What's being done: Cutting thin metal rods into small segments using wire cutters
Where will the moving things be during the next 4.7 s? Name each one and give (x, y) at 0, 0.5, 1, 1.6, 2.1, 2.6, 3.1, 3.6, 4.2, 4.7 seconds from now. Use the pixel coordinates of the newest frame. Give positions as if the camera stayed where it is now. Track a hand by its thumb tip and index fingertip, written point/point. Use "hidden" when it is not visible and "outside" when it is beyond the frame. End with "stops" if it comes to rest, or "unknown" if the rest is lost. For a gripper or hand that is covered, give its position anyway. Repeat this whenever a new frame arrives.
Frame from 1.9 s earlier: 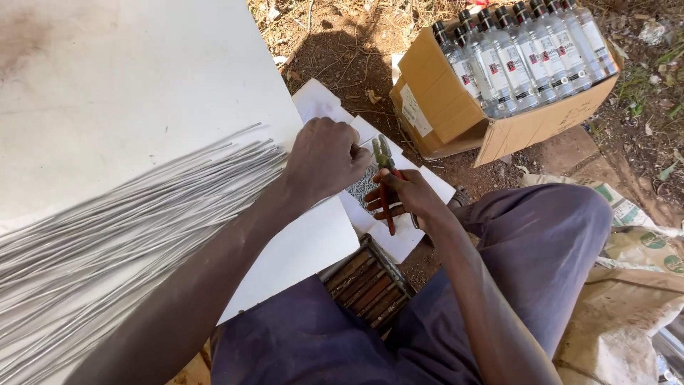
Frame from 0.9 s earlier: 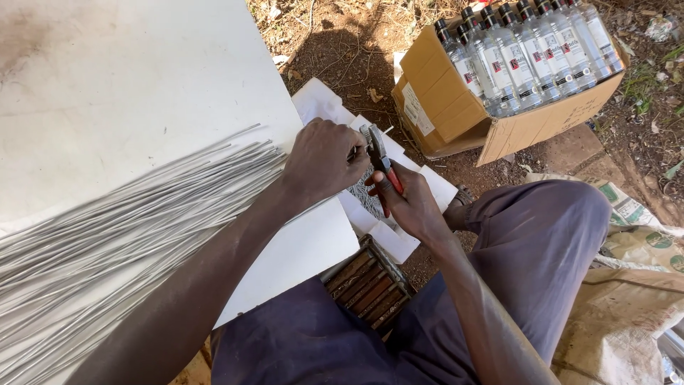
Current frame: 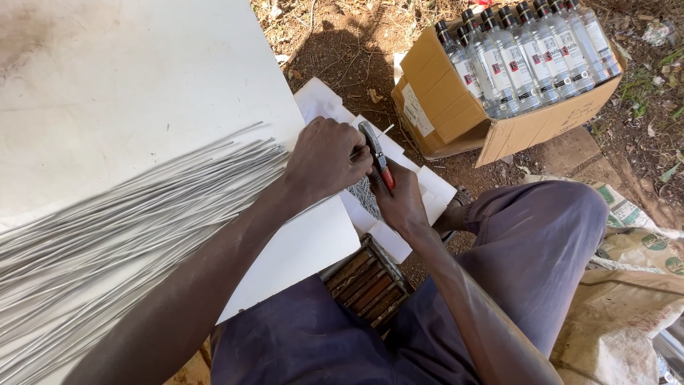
red-handled pliers: (378, 159) (397, 164) (386, 181) (397, 171) (404, 168) (384, 162) (380, 160) (385, 159) (396, 167) (401, 165)
left hand: (362, 152)/(350, 169) (359, 149)/(350, 164) (357, 150)/(348, 167) (359, 154)/(350, 163) (358, 152)/(350, 165) (361, 147)/(348, 163) (362, 148)/(361, 154) (369, 154)/(365, 158) (359, 149)/(348, 165) (359, 147)/(348, 166)
right hand: (370, 173)/(370, 186) (383, 168)/(379, 183) (381, 176)/(373, 202) (397, 161)/(376, 178) (397, 168)/(382, 172) (376, 169)/(368, 179) (373, 170)/(369, 183) (369, 166)/(370, 185) (391, 174)/(390, 192) (398, 177)/(399, 187)

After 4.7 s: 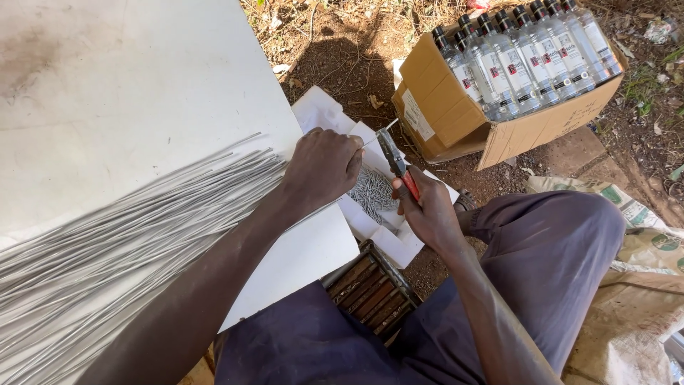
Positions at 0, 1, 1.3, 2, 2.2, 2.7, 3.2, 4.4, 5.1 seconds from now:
red-handled pliers: (399, 170) (391, 185) (402, 184) (382, 165) (379, 162) (380, 162) (379, 164) (396, 168) (396, 170)
left hand: (356, 153)/(346, 172) (360, 148)/(363, 157) (356, 161)/(349, 173) (358, 154)/(346, 171) (359, 152)/(343, 170) (362, 152)/(345, 172) (362, 151)/(343, 172) (357, 156)/(347, 173) (356, 153)/(352, 166)
right hand: (396, 182)/(397, 192) (386, 182)/(374, 196) (395, 182)/(386, 198) (372, 170)/(372, 188) (370, 173)/(370, 187) (372, 174)/(365, 177) (370, 175)/(365, 171) (392, 181)/(386, 163) (396, 192)/(404, 177)

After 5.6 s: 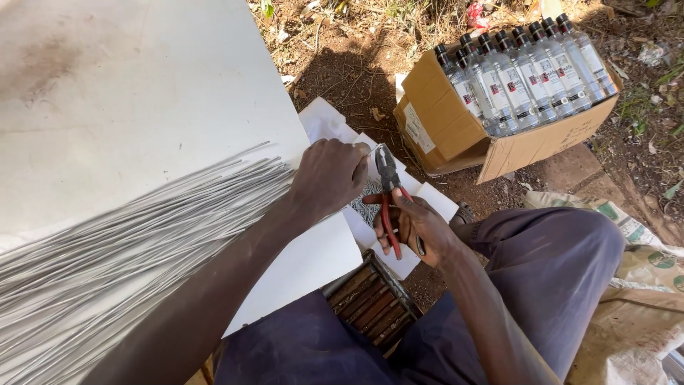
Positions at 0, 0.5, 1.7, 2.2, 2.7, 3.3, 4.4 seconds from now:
red-handled pliers: (391, 190) (396, 182) (383, 179) (390, 194) (399, 177) (401, 187) (389, 176)
right hand: (394, 187)/(369, 206) (388, 190)/(377, 200) (378, 182)/(377, 207) (402, 184)/(374, 208) (399, 199)/(406, 187) (392, 189)/(388, 207) (383, 187)/(377, 201)

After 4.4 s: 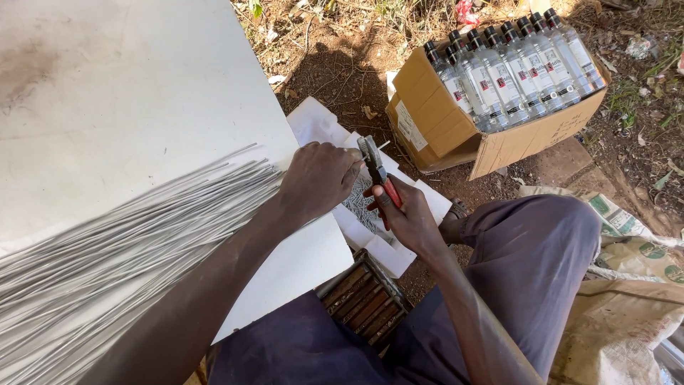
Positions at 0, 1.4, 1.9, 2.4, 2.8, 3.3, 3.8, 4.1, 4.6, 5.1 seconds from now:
red-handled pliers: (378, 174) (381, 191) (380, 189) (389, 191) (384, 192) (393, 175) (376, 172) (376, 173) (385, 178) (383, 190)
left hand: (354, 164)/(347, 177) (355, 167)/(347, 179) (351, 167)/(343, 181) (351, 168)/(343, 182) (351, 153)/(361, 146) (352, 163)/(340, 180) (350, 169)/(343, 181) (352, 172)/(346, 181) (350, 168)/(343, 177) (355, 163)/(347, 175)
right hand: (372, 185)/(367, 199) (395, 180)/(365, 209) (385, 184)/(360, 204) (380, 193)/(380, 212) (377, 189)/(371, 203) (385, 176)/(380, 197) (372, 185)/(370, 198) (368, 179)/(366, 205) (382, 183)/(389, 208) (397, 179)/(369, 205)

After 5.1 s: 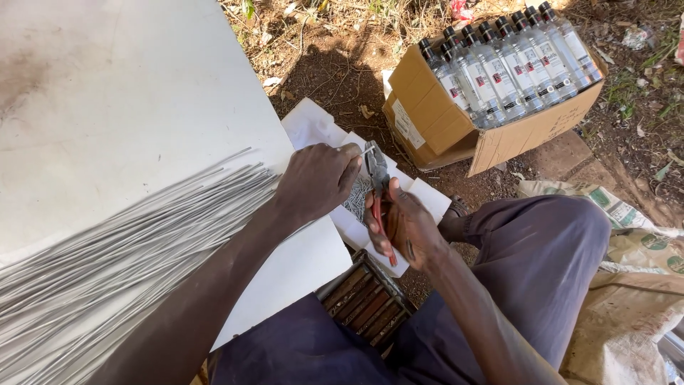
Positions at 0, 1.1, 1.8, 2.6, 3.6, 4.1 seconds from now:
red-handled pliers: (381, 190) (383, 190) (379, 196) (378, 178) (385, 169) (376, 176)
left hand: (352, 164)/(345, 177) (346, 163)/(355, 158) (354, 160)/(362, 155) (350, 163)/(348, 171) (360, 176)/(360, 167) (355, 167)/(351, 175)
right hand: (394, 179)/(367, 206) (384, 190)/(368, 193) (386, 190)/(359, 197) (375, 185)/(374, 211) (369, 180)/(374, 196) (361, 180)/(361, 206)

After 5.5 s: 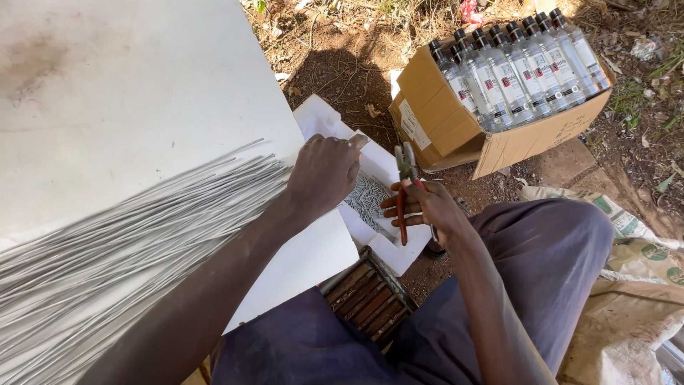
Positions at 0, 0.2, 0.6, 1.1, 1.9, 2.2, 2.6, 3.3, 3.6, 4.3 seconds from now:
red-handled pliers: (410, 185) (420, 178) (404, 174) (369, 190) (434, 156) (435, 164) (431, 166) (404, 184) (395, 171) (388, 162)
thin metal rod: (351, 145) (349, 146) (328, 211) (330, 210) (372, 176) (369, 178) (363, 170) (358, 154) (359, 158) (364, 159)
left hand: (353, 157)/(358, 147) (353, 157)/(360, 148) (354, 134)/(369, 108) (346, 124)/(355, 111) (361, 187)/(356, 189) (354, 192)/(345, 196) (346, 183)/(344, 182) (341, 163)/(332, 174) (346, 168)/(333, 177) (347, 169)/(336, 180)
right hand: (403, 181)/(391, 192) (417, 174)/(400, 183) (386, 180)/(383, 185) (344, 203)/(346, 207) (411, 154)/(408, 156) (420, 161)/(410, 159) (419, 171)/(408, 165) (406, 199)/(406, 174) (397, 185)/(393, 177) (384, 175)/(381, 178)

